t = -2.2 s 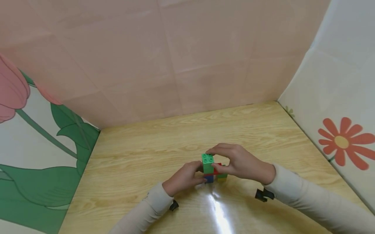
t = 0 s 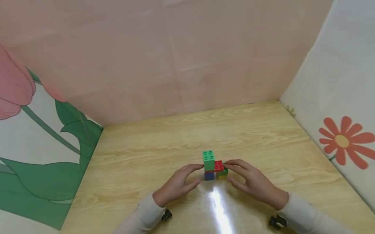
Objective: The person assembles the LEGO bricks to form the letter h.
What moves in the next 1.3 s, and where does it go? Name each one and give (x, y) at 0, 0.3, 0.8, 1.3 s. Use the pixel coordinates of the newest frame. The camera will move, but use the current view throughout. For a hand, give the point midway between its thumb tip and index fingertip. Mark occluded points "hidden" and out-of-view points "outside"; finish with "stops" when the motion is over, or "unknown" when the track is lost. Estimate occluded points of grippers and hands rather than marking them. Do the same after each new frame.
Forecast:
multicolored LEGO letter h assembly: (213, 167) (212, 166) (208, 156) (206, 146)
left hand: (209, 173) (208, 172) (207, 164) (206, 154)
right hand: (233, 173) (232, 173) (227, 164) (223, 149)

